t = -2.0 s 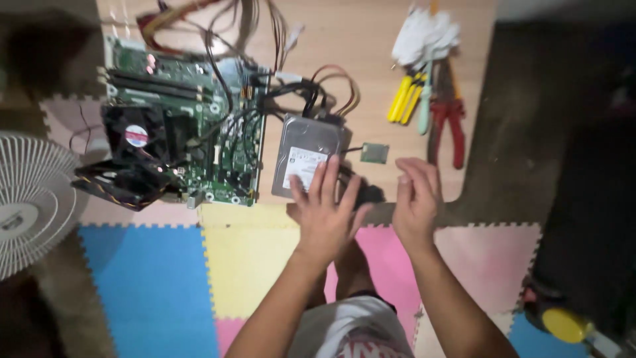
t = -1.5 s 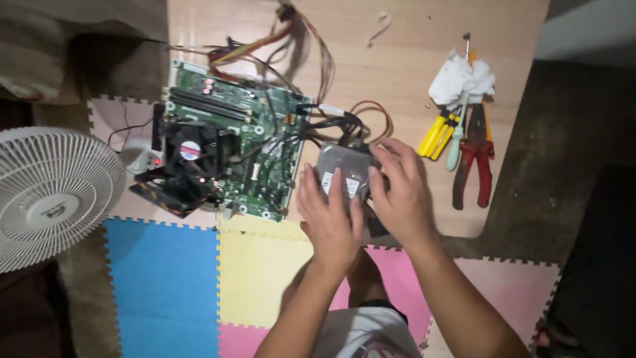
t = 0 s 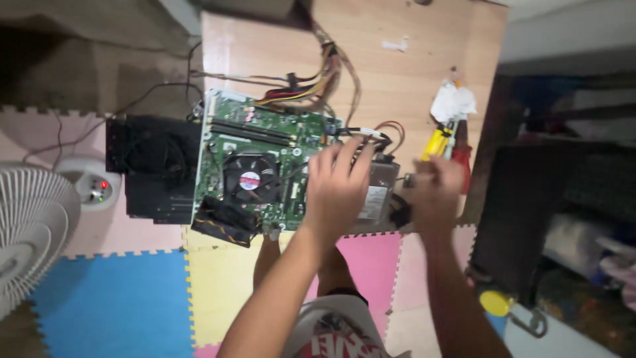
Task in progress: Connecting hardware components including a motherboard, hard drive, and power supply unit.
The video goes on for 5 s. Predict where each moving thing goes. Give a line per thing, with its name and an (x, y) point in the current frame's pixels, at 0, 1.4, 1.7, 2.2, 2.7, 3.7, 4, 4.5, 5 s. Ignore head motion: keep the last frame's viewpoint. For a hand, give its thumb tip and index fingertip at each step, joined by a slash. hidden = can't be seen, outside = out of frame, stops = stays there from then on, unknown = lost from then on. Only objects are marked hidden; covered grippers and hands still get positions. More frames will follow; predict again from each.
green motherboard: (263, 162) (263, 162) (263, 162) (267, 175) (262, 173) (268, 180) stops
grey power supply unit: (248, 10) (248, 10) (248, 10) (248, 10) (248, 10) (248, 10) (248, 10) (248, 10) outside
thin multicolored power cable: (243, 78) (243, 78) (243, 78) (243, 78) (243, 78) (243, 78) (228, 81) (270, 65) (268, 71)
left hand: (366, 172)/(369, 149) (348, 223)/(349, 205) (225, 214)/(203, 194) (189, 223)/(194, 219) (194, 234)/(192, 228) (159, 130)/(152, 113) (164, 95)/(163, 90) (245, 126)/(246, 107) (239, 127)/(227, 110)
right hand: (410, 177)/(421, 158) (410, 129)/(403, 119) (404, 121)/(399, 112) (318, 197)/(331, 168) (311, 186)/(325, 157) (303, 164)/(301, 138) (290, 99)/(272, 75) (326, 101)/(306, 81) (262, 34)/outside

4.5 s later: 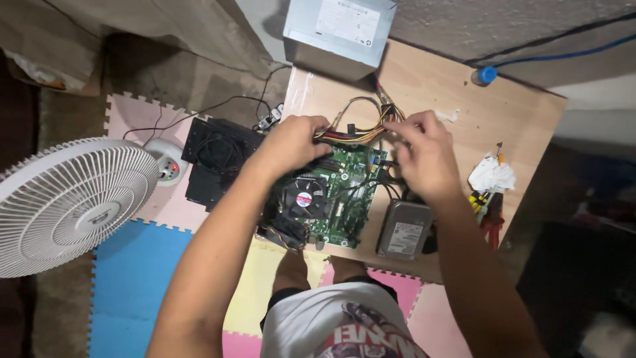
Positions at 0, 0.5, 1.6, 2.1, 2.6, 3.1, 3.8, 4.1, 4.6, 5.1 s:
grey power supply unit: (338, 36) (335, 36) (331, 47) (343, 51) stops
thin multicolored power cable: (353, 100) (348, 105) (326, 115) (319, 98) (344, 48) (396, 68) (384, 117) (386, 122) (409, 138) (494, 163)
left hand: (325, 150)/(328, 134) (319, 150)/(311, 132) (288, 142)/(284, 131) (264, 124)/(260, 117) (302, 110)/(309, 103) (393, 119)/(387, 111) (384, 123)/(379, 117) (395, 127)/(389, 123) (398, 134)/(371, 138) (389, 162)/(372, 150)
right hand: (400, 144)/(388, 125) (360, 81)/(391, 7) (348, 89)/(363, 21) (368, 98)/(361, 92) (428, 119)/(429, 96) (446, 145)/(437, 138) (409, 148)/(393, 143) (406, 153)/(394, 151) (443, 161)/(448, 156) (596, 182)/(599, 178)

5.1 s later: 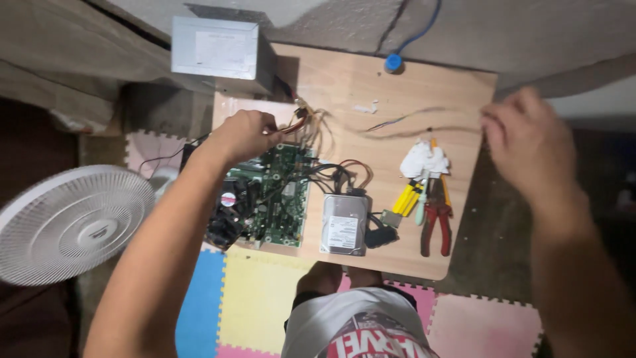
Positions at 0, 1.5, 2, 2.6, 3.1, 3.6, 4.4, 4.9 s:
thin multicolored power cable: (417, 131) (362, 118) (374, 124) (374, 122) (376, 122) (374, 123) (380, 124) (381, 125)
small bottle with blue cap: (395, 64) (432, 74) (456, 86) stops
left hand: (284, 139)/(275, 132) (447, 72)/(438, 56) (493, 126)/(492, 99) (488, 152)/(497, 139) (496, 152)/(503, 138) (492, 151)/(497, 139) (489, 157)/(497, 144) (487, 159)/(500, 142)
right hand: (480, 125)/(483, 121) (513, 109)/(520, 94) (524, 123)/(507, 120) (504, 148)/(508, 131) (499, 154)/(506, 139) (494, 157)/(495, 144) (505, 148)/(505, 135) (523, 132)/(502, 138)

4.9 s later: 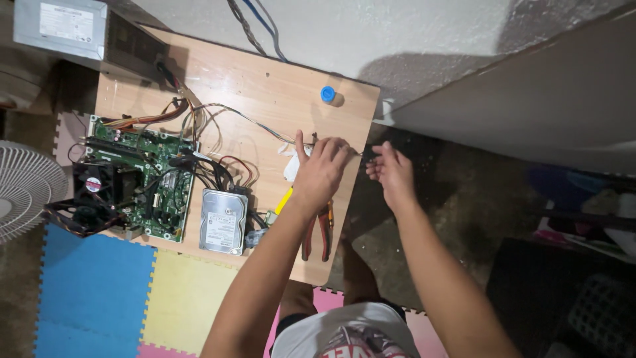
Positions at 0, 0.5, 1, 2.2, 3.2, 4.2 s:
thin multicolored power cable: (260, 125) (258, 144) stops
left hand: (337, 164)/(348, 148) (307, 160)/(330, 144) (118, 273)/(103, 240) (84, 249)/(20, 226) (78, 256)/(61, 248) (127, 243)/(65, 255)
right hand: (385, 145)/(373, 150) (307, 195)/(311, 166) (131, 247)/(127, 221) (92, 244)/(81, 237) (95, 237)/(86, 235) (87, 234)/(84, 236)

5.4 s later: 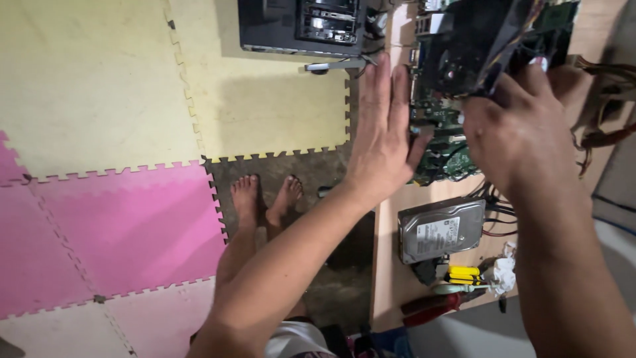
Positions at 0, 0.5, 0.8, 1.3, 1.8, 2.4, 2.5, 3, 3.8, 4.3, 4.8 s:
black case fan with yellow wire: (482, 45) (482, 45) (482, 45) (482, 45) (482, 45) (482, 45) (482, 45) (456, 139) (406, 114) (403, 120) (340, 146)
left hand: (431, 129)/(395, 67) (439, 131)/(405, 67) (443, 133)/(420, 66) (442, 133)/(422, 64) (440, 131)/(428, 62) (429, 157)/(419, 64) (425, 164)/(438, 56) (420, 168)/(465, 61) (420, 164)/(500, 72) (415, 164)/(501, 90) (375, 167)/(381, 144)
right hand: (473, 118)/(474, 116) (495, 118)/(491, 120) (486, 119)/(487, 122) (485, 113)/(484, 112) (484, 126)/(479, 115) (524, 203)/(561, 176) (487, 205)/(540, 180) (490, 194)/(527, 190) unknown

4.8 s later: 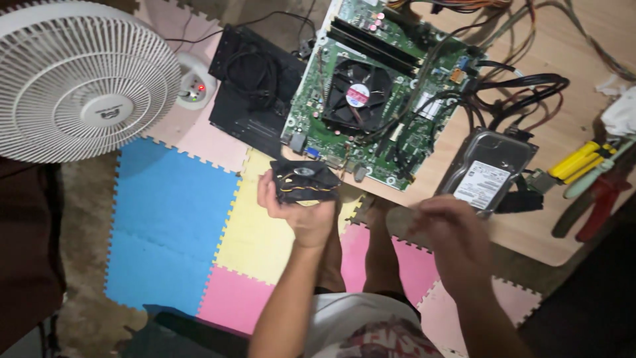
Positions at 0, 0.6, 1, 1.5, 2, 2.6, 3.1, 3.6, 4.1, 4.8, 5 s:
black case fan with yellow wire: (304, 182) (308, 171) (314, 166) (311, 166) (307, 166) (310, 174) (308, 174) (309, 176) (315, 173) (323, 172) (318, 171)
left hand: (327, 175)/(272, 182) (336, 183)/(276, 158) (334, 185)/(271, 161) (323, 175)/(281, 150) (329, 180)/(272, 163) (328, 180)/(280, 151) (338, 185)/(270, 154) (340, 182)/(279, 155) (343, 176)/(287, 152) (351, 188)/(285, 173) (388, 230)/(363, 212)
right hand: (432, 223)/(427, 210) (368, 193)/(376, 170) (378, 198)/(383, 178) (363, 178)/(370, 160) (347, 179)/(347, 166) (343, 171)/(337, 153) (417, 239)/(405, 222) (398, 233)/(390, 209) (358, 182)/(363, 161) (439, 198)/(455, 168) (519, 201)/(552, 175)

